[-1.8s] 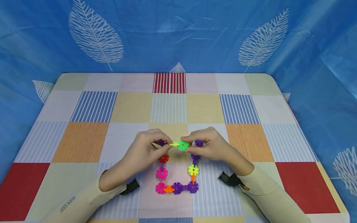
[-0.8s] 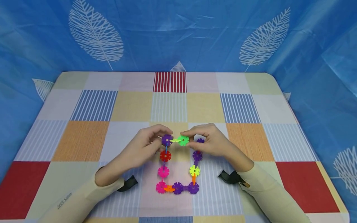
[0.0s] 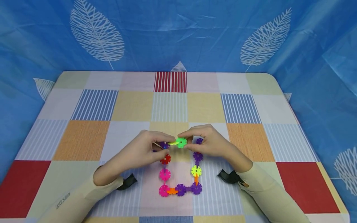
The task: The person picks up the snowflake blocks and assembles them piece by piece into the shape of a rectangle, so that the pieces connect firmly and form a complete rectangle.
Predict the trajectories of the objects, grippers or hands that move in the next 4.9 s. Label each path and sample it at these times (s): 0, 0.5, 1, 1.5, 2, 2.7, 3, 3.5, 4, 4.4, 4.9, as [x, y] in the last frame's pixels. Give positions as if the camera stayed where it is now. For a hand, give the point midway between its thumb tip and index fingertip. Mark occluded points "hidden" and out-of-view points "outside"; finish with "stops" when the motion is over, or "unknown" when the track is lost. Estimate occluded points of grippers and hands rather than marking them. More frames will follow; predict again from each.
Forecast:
multicolored snowflake block frame: [180, 168] [176, 169] [174, 168] [173, 168] [173, 169] [174, 168] [174, 168] [175, 167] stops
green snowflake block: [181, 142] [172, 145] [169, 146] [169, 146] [169, 146] [171, 142] [172, 141] [174, 141] [174, 140] [175, 140] [176, 142]
purple snowflake block: hidden hidden hidden hidden hidden [182, 134] [187, 136] [186, 141] [184, 139] [184, 140] [186, 142]
left hand: [173, 148] [163, 148] [161, 149] [160, 148] [160, 149] [163, 146] [164, 145] [165, 145] [166, 145] [166, 145] [171, 147]
right hand: [183, 144] [176, 144] [166, 143] [155, 147] [163, 146] [183, 135] [187, 137] [188, 141] [186, 139] [185, 142] [186, 144]

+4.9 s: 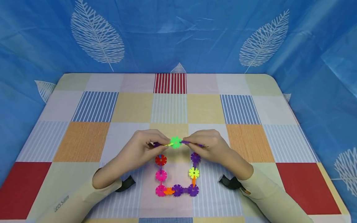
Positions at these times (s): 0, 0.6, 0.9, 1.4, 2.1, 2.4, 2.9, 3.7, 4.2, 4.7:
left hand: [170, 148] [171, 149] [174, 145] stops
right hand: [185, 145] [185, 146] [184, 145] [182, 146] [202, 138] [204, 144] [200, 144] [192, 143] stops

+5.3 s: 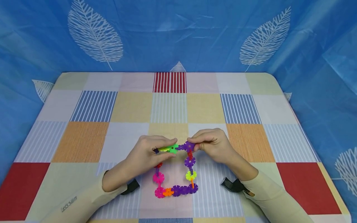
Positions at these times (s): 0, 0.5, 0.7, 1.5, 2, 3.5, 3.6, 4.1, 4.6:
multicolored snowflake block frame: [175, 170] [175, 169] [175, 168] [175, 168] [175, 167] [176, 153] [177, 153] [180, 144] [186, 127]
green snowflake block: [173, 149] [172, 145] [172, 144] [175, 144] [175, 143] [195, 139] [196, 140] [200, 137] [208, 126]
purple snowflake block: [182, 147] [181, 145] [180, 143] [182, 142] [183, 141] [199, 145] [200, 146] [203, 144] [209, 134]
left hand: [177, 150] [177, 147] [176, 145] [146, 145] [153, 200] [160, 169] [159, 166] [160, 156] [168, 133]
right hand: [192, 146] [189, 145] [182, 146] [178, 144] [178, 144] [197, 142] [198, 143] [201, 140] [208, 129]

